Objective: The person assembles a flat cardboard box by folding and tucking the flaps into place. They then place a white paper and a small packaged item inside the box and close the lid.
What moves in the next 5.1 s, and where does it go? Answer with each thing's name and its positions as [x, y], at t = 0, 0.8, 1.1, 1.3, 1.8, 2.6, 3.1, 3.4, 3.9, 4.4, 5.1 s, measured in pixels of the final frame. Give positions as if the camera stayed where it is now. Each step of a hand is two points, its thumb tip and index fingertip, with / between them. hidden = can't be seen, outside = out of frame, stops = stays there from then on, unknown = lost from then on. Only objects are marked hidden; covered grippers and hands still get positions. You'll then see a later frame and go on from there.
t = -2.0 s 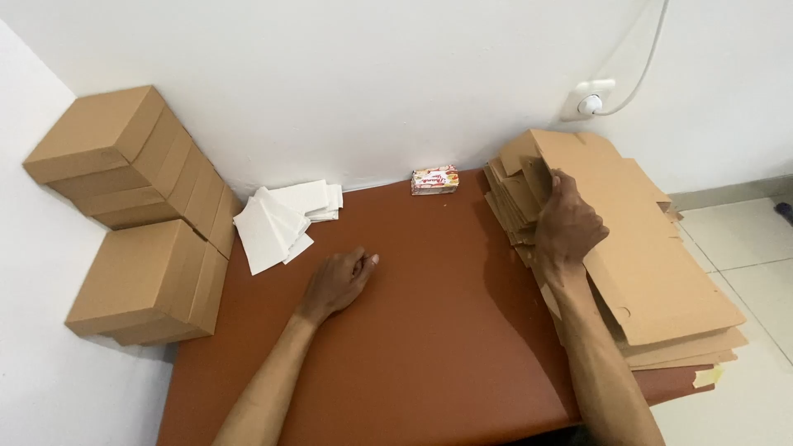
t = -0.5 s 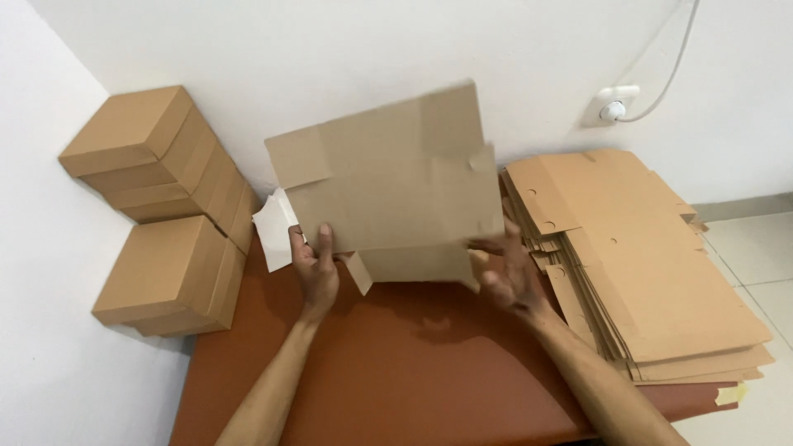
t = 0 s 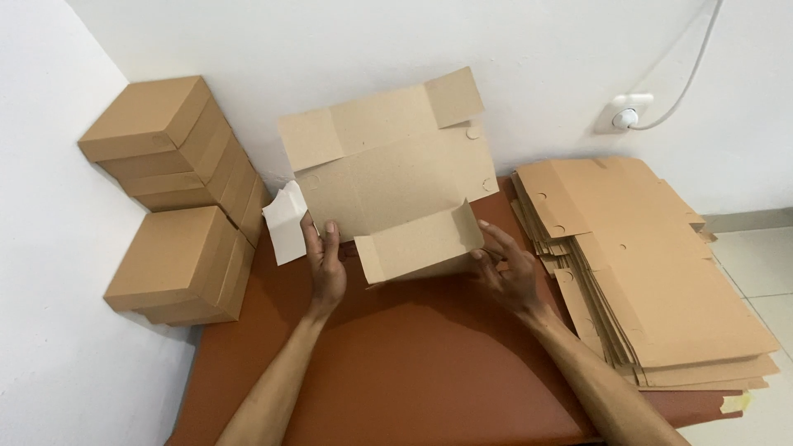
flat brown cardboard box blank: [394, 192] [421, 238] stops
left hand: [326, 223]/[320, 198] [382, 252]/[361, 220] [390, 268]/[378, 232] [389, 268]/[378, 234] [406, 272]/[394, 251] [375, 242]/[373, 231] [409, 322]/[420, 267] [407, 324]/[423, 278] [393, 276]/[396, 262] [391, 265]/[388, 240] [404, 275]/[408, 250]
right hand: [476, 250]/[483, 222] [462, 254]/[457, 241] [471, 239]/[475, 227] [485, 235]/[485, 223] [470, 256]/[461, 248] [451, 273]/[443, 271] [451, 270]/[440, 270] [443, 279]/[439, 269] [452, 263]/[458, 235] [445, 268]/[449, 236] [437, 271]/[439, 245]

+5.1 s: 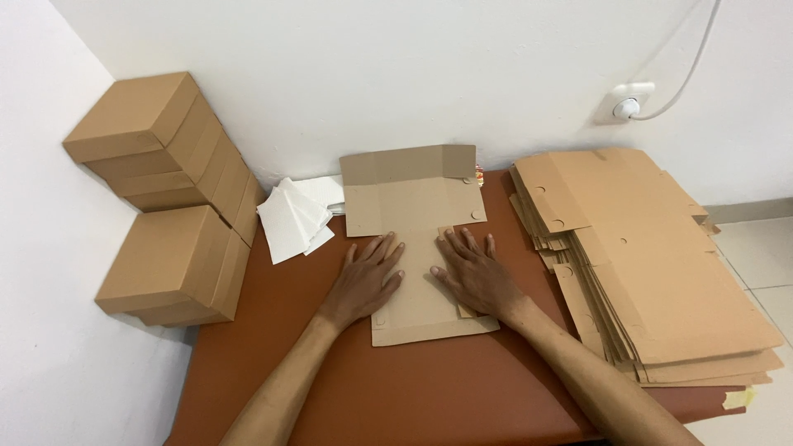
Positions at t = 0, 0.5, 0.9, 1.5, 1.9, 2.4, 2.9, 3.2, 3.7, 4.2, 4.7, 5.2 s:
left hand: [400, 273]/[405, 247] [402, 273]/[401, 246] [375, 258]/[381, 239] [421, 342]/[413, 305] [421, 317]/[414, 297] [414, 326]/[411, 297] [412, 336]/[415, 304] [410, 331]/[412, 331] [394, 338]/[416, 333] [394, 338]/[415, 334] [394, 337]/[414, 332] [371, 340]/[423, 310]
right hand: [435, 269]/[436, 242] [433, 266]/[430, 239] [466, 261]/[463, 243] [438, 309]/[447, 273] [443, 314]/[440, 271] [441, 318]/[438, 274] [455, 328]/[438, 272] [452, 287]/[438, 272] [495, 294]/[454, 268] [479, 294]/[471, 296] [467, 296]/[458, 285] [474, 334]/[463, 319]

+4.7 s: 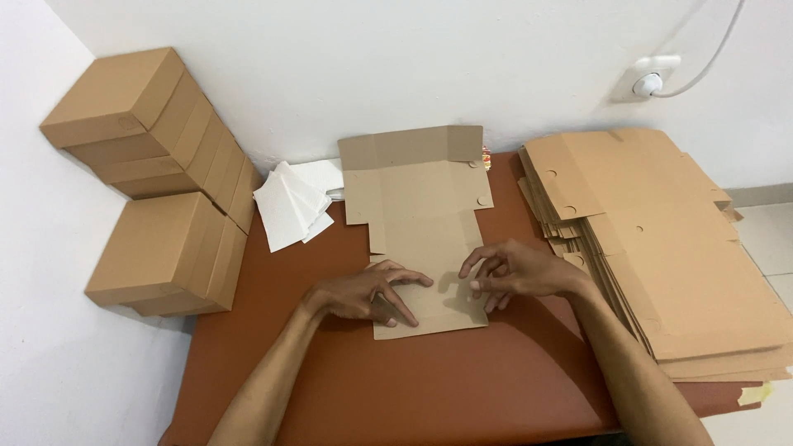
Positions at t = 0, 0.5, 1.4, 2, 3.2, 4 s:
left hand: [396, 329]/[417, 325] [372, 332]/[426, 302] [379, 328]/[421, 292] [399, 333]/[429, 286] [404, 280]/[404, 243] [396, 259]/[406, 233]
right hand: [472, 288]/[463, 276] [479, 327]/[468, 311] [478, 327]/[461, 305] [479, 328]/[463, 308] [461, 253]/[458, 245] [454, 253]/[438, 237]

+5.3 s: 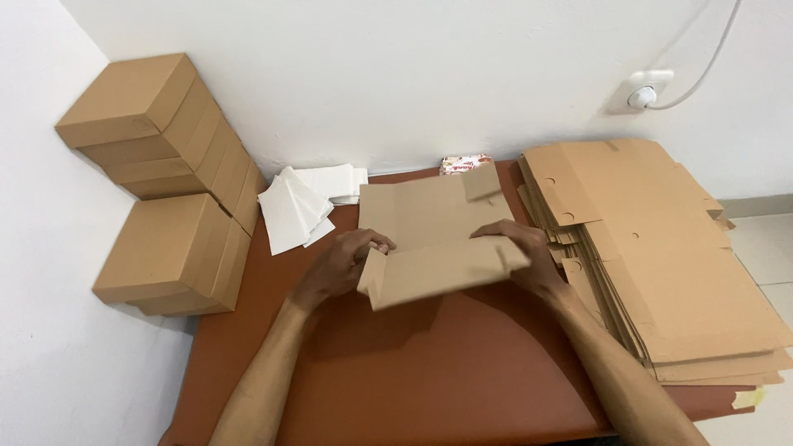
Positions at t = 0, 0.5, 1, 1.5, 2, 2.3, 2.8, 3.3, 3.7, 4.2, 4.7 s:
flat brown cardboard box blank: [436, 242] [424, 246] [427, 262] [426, 259] [427, 266] [426, 268] [424, 272] [427, 272] [426, 272] [421, 270] [423, 263]
left hand: [377, 250]/[387, 252] [390, 243]/[378, 226] [397, 268]/[359, 220] [394, 266]/[372, 192] [395, 250]/[375, 199] [394, 251]/[386, 220] [418, 288]/[399, 236] [434, 285]/[427, 248] [451, 303]/[426, 250] [394, 247]/[370, 221] [399, 255]/[357, 193]
right hand: [479, 252]/[473, 235] [463, 244]/[473, 227] [464, 257]/[475, 221] [465, 234]/[476, 213] [476, 227]/[481, 189] [467, 248]/[465, 221] [439, 269]/[453, 229] [437, 275]/[436, 243] [434, 275]/[434, 244] [435, 262]/[447, 231] [429, 266]/[459, 202]

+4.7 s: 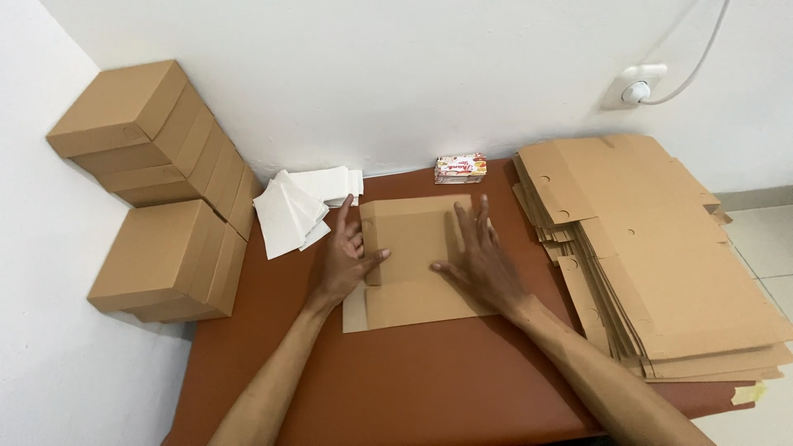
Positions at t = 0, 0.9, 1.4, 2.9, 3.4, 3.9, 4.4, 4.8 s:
flat brown cardboard box blank: [419, 264] [427, 274] [426, 277] [429, 292] [427, 316] [419, 292] [425, 279] [425, 279]
left hand: [395, 257]/[352, 195] [346, 285]/[397, 279] [398, 278]/[417, 270] [426, 289]/[422, 274] [410, 323]/[444, 296] [392, 247]/[407, 235] [433, 314]/[442, 284] [435, 312]/[443, 281]
right hand: [425, 267]/[454, 202] [458, 254]/[462, 276] [442, 279]/[436, 274] [460, 239]/[464, 232] [471, 265]/[438, 245] [454, 242]/[450, 224] [473, 243]/[480, 203] [468, 241]/[476, 204]

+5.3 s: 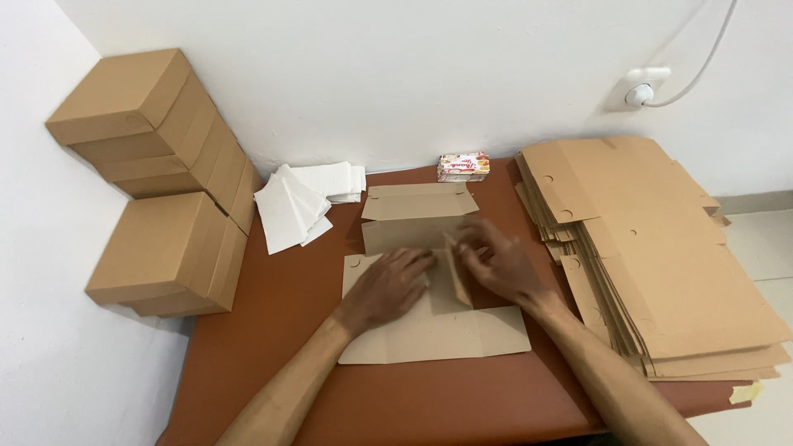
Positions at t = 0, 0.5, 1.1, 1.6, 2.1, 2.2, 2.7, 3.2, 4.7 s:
left hand: [427, 284]/[436, 265] [378, 252]/[377, 255] [371, 246]/[365, 254] [367, 222]/[371, 240] [390, 245]/[393, 236] [394, 257]/[396, 247] [381, 264]/[382, 260] [382, 310]/[382, 305] [416, 364]/[398, 310]
right hand: [459, 250]/[457, 227] [448, 281]/[444, 267] [453, 287]/[439, 269] [440, 301]/[435, 268] [428, 288]/[421, 255] [427, 292]/[415, 265] [425, 300]/[416, 279] [425, 300]/[418, 280] [460, 251]/[476, 261]

